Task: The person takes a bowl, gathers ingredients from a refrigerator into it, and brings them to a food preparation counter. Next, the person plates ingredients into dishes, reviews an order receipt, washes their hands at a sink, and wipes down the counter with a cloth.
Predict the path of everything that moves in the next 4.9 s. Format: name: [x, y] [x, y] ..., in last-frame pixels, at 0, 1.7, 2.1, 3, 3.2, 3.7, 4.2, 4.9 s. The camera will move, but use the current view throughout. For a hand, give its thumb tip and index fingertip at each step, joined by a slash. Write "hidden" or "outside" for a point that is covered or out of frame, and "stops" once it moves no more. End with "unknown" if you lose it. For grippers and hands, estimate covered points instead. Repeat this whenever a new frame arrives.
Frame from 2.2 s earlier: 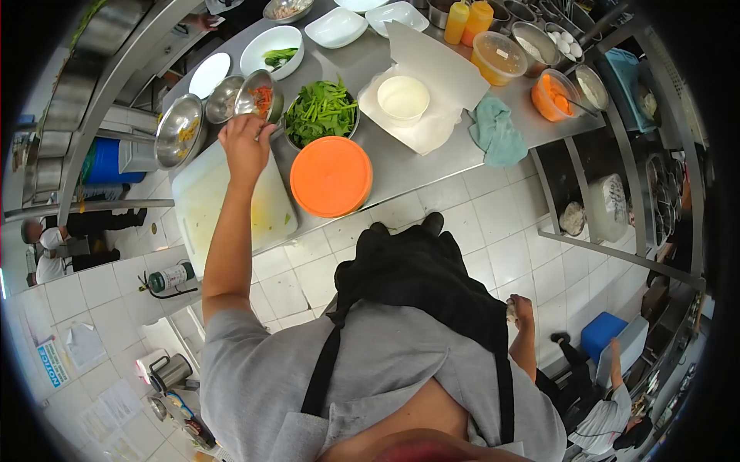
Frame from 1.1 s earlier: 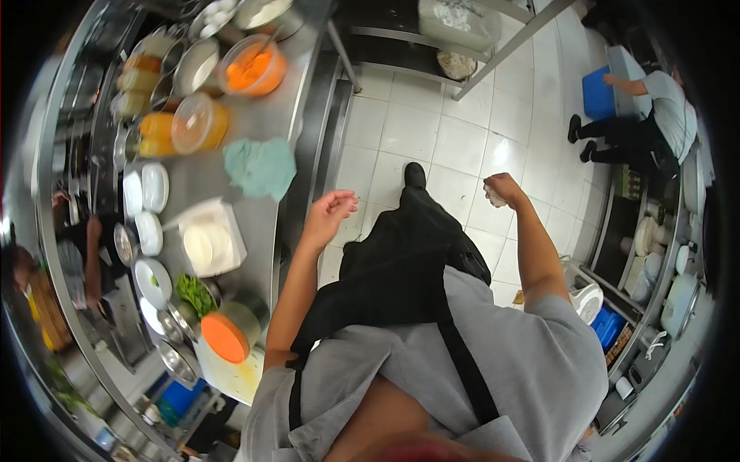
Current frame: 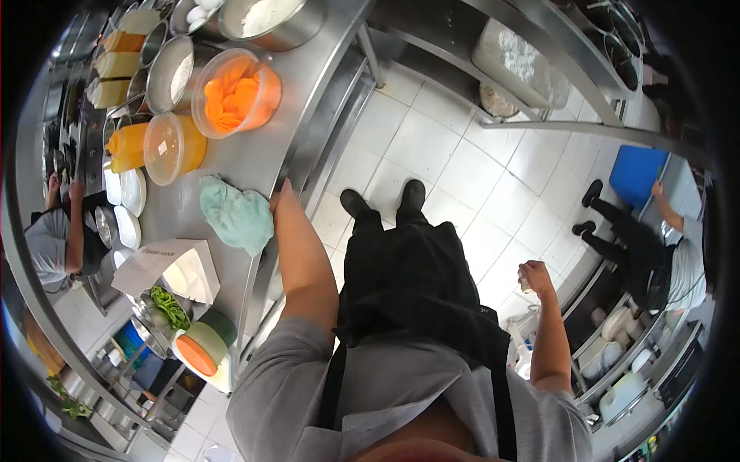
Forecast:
round white bowl: hidden [112, 303] [140, 260] stops
pale raw food pieces: [525, 282] [120, 279] [156, 236] [138, 369] hidden hidden hidden hidden
left hand: [258, 175]/[264, 163] [108, 312]/[111, 304] [127, 263]/[133, 255] [169, 432]/[158, 409] [244, 417]/[232, 394] [332, 367]/[329, 351] [451, 308]/[445, 296] [426, 335]/[424, 336]
right hand: [521, 262]/[520, 271] [477, 224]/[477, 227] [444, 254]/[449, 248] [466, 241]/[471, 243] [487, 268]/[487, 270] [500, 351]/[503, 353] [535, 348]/[529, 350] [573, 255]/[571, 252]

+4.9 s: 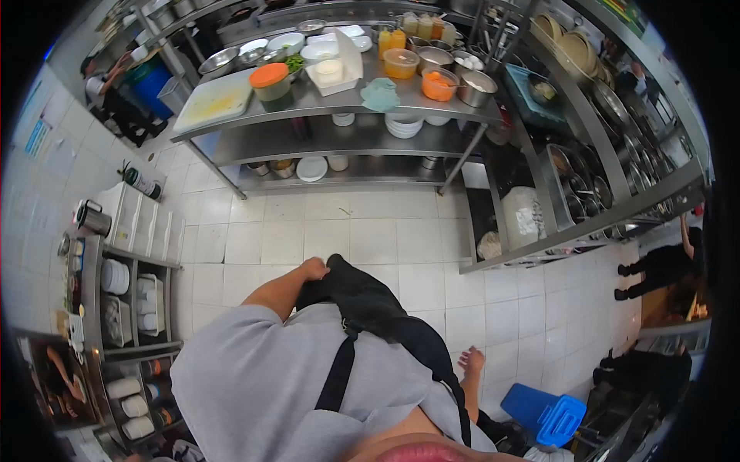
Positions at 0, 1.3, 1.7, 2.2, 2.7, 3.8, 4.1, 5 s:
left hand: [327, 268]/[320, 272] [342, 261]/[340, 258] [426, 311]/[424, 306] [489, 285]/[485, 283] [569, 313]/[566, 311] [637, 372]/[636, 372] [642, 403]/[640, 404] [622, 458]/[622, 458]
right hand: [468, 345]/[465, 347] [369, 425]/[362, 426] [414, 420]/[403, 422] [552, 383]/[539, 388] [583, 400]/[577, 400] [620, 434]/[621, 428] [627, 441]/[629, 436] [628, 456]/[631, 451]

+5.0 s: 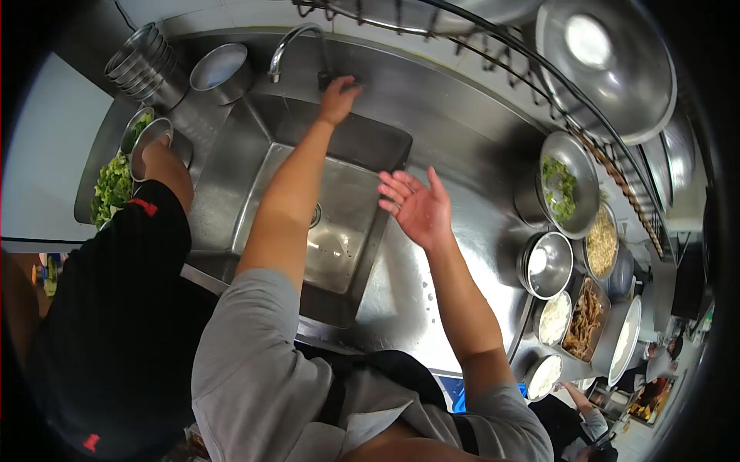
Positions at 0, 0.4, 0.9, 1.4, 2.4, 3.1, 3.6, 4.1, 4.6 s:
left hand: [358, 86]/[345, 74] [266, 118]/[282, 107] [294, 105]/[303, 112] [360, 66]/[358, 78] [442, 420]/[446, 416] outside [497, 444]/[494, 438] [518, 445]/[519, 442] outside
right hand: [430, 165]/[398, 172] [275, 101]/[271, 109] [292, 141]/[299, 120] [460, 365]/[463, 355] outside outside outside outside outside

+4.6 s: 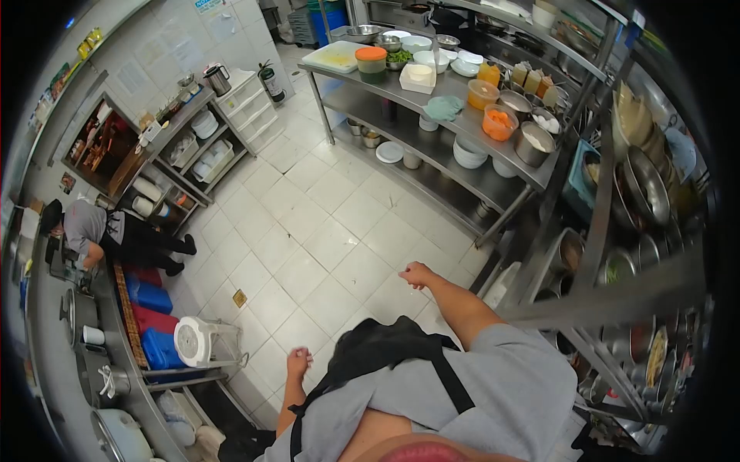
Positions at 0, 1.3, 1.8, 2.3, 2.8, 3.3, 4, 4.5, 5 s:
teal cloth: [443, 109] [444, 112] [441, 113] [401, 104] [343, 77] [403, 90] [450, 87] [462, 106] [458, 110]
left hand: [306, 347]/[306, 347] [289, 205]/[288, 204] [285, 121]/[285, 124] [314, 106]/[315, 109] [348, 62]/[361, 71] [406, 79]/[409, 87] [336, 136]/[335, 137] [319, 149]/[318, 155] [298, 159]/[297, 165]
right hand: [399, 273]/[407, 276] [447, 104]/[454, 100] [435, 98]/[452, 104] [397, 91]/[407, 94] [353, 61]/[345, 61] [401, 75]/[402, 78] [454, 77]/[469, 76] [444, 98]/[451, 94] [448, 105]/[458, 99]

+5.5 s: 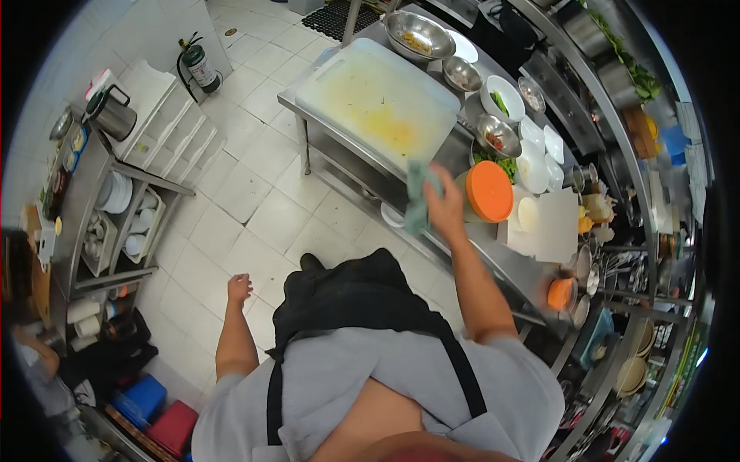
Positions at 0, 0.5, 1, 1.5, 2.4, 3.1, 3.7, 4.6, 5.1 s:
teal cloth: [420, 194] [322, 81] [319, 80] [429, 159] [357, 92] [382, 108] stops
large steel colander bowl: [419, 36] [419, 36] [419, 36] [419, 36] [419, 36] [418, 37] [397, 43] [321, 21] [341, 45]
left hand: [247, 271]/[247, 273] [207, 183]/[210, 183] [167, 161]/[169, 166] [200, 149]/[200, 149] [213, 109]/[213, 114] [225, 108]/[226, 114] [261, 41]/[272, 49] [297, 20]/[297, 7] [325, 39]/[334, 30]
right hand: [431, 183]/[436, 166] [318, 92]/[316, 79] [317, 81]/[313, 74] [415, 157]/[417, 141] [359, 58]/[368, 45] [444, 48]/[448, 56] [439, 46]/[443, 51] [355, 84]/[375, 76] [358, 87]/[378, 85]

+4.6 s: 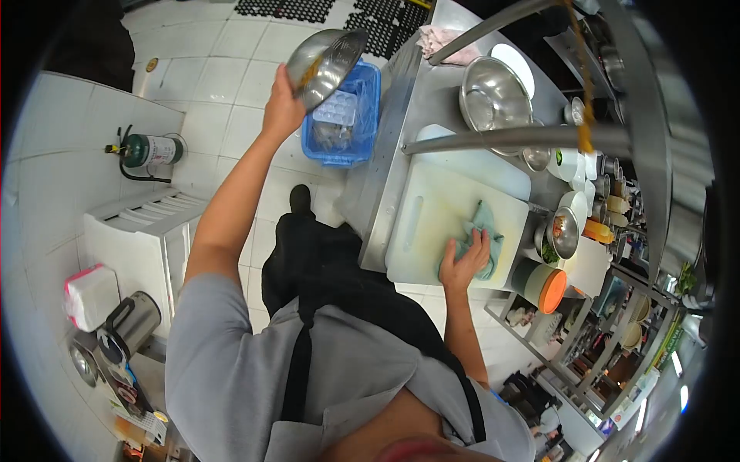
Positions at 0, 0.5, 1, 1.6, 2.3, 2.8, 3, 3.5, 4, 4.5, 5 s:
large steel colander bowl: [324, 67] [351, 77] [350, 94] [325, 66] [523, 131] [501, 89] stops
left hand: [295, 94]/[280, 64] [331, 84]/[339, 63] [331, 112]/[341, 92] [290, 102]/[295, 92] [507, 174]/[503, 166] [477, 270]/[482, 253] [487, 321]/[501, 309] [623, 366]/[630, 367] [560, 352]/[563, 348] [401, 347]/[400, 347] [378, 335]/[375, 333]
right hand: [454, 240]/[476, 228] [453, 235]/[473, 224] [453, 234]/[472, 223] [456, 240]/[477, 230] [357, 389]/[355, 390] [341, 400]/[337, 398] [377, 385]/[374, 384] [488, 357]/[485, 357] [577, 312]/[574, 312] [675, 320]/[677, 305] [687, 311]/[685, 304]

